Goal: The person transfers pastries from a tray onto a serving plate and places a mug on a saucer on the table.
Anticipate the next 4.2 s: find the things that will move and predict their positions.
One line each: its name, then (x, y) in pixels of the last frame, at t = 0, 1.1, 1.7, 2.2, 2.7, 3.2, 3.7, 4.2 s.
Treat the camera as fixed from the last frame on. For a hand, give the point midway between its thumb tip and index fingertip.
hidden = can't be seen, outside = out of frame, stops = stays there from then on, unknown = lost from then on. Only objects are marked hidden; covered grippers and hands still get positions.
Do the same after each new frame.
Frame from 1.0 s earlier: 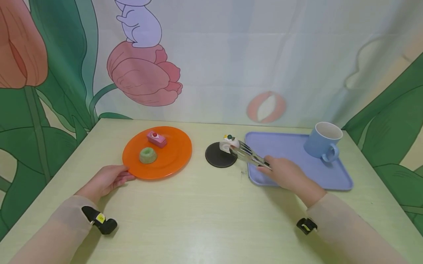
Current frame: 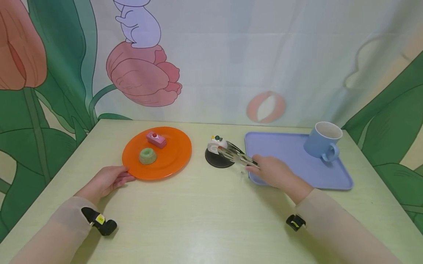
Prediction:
pink and white roll cake: (217, 145) (202, 144) (195, 145) (191, 143) (183, 143) (176, 147) (173, 147) (170, 148)
metal tongs: (244, 159) (229, 157) (221, 158) (217, 155) (211, 154) (204, 156) (200, 156) (197, 157)
right hand: (248, 165) (234, 164) (228, 164) (224, 161) (217, 160) (210, 162) (207, 162) (204, 163)

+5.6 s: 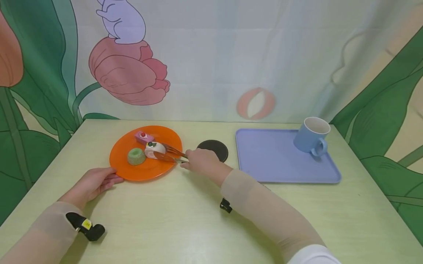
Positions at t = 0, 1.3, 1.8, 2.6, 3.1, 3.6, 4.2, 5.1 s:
metal tongs: (181, 156) (192, 159) (197, 159) (204, 159) (213, 159) (222, 158) (232, 159) (246, 162)
right hand: (189, 162) (200, 164) (204, 164) (211, 163) (219, 163) (227, 163) (236, 165) (248, 165)

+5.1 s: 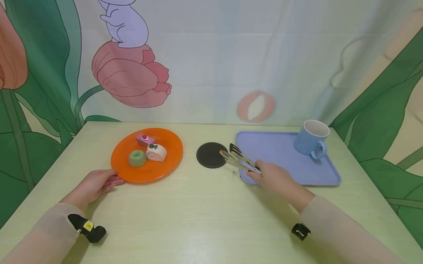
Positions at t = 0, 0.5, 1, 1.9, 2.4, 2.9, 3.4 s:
metal tongs: (247, 164) (256, 164) (267, 166) (282, 169) (289, 172) (298, 174) (305, 177)
right hand: (248, 167) (256, 168) (266, 171) (279, 175) (284, 176) (292, 174) (300, 176)

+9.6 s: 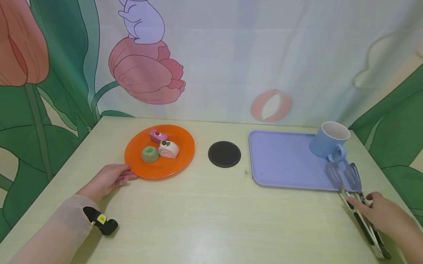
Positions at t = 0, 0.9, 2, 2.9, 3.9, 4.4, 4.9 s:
right hand: (348, 194) (350, 182) (345, 174) (336, 162) (336, 155) (334, 152) (334, 151)

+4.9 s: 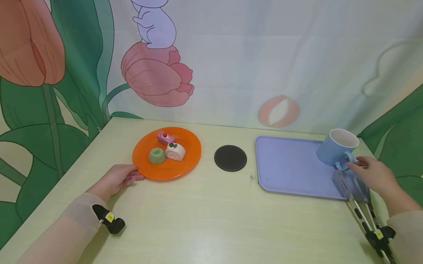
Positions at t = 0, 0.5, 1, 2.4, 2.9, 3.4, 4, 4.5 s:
light blue mug: (338, 148) (338, 148) (337, 148) (333, 147) (334, 140) (326, 141) (319, 142) (309, 142)
right hand: (342, 158) (338, 157) (338, 156) (334, 153) (334, 150) (329, 151) (324, 152) (314, 152)

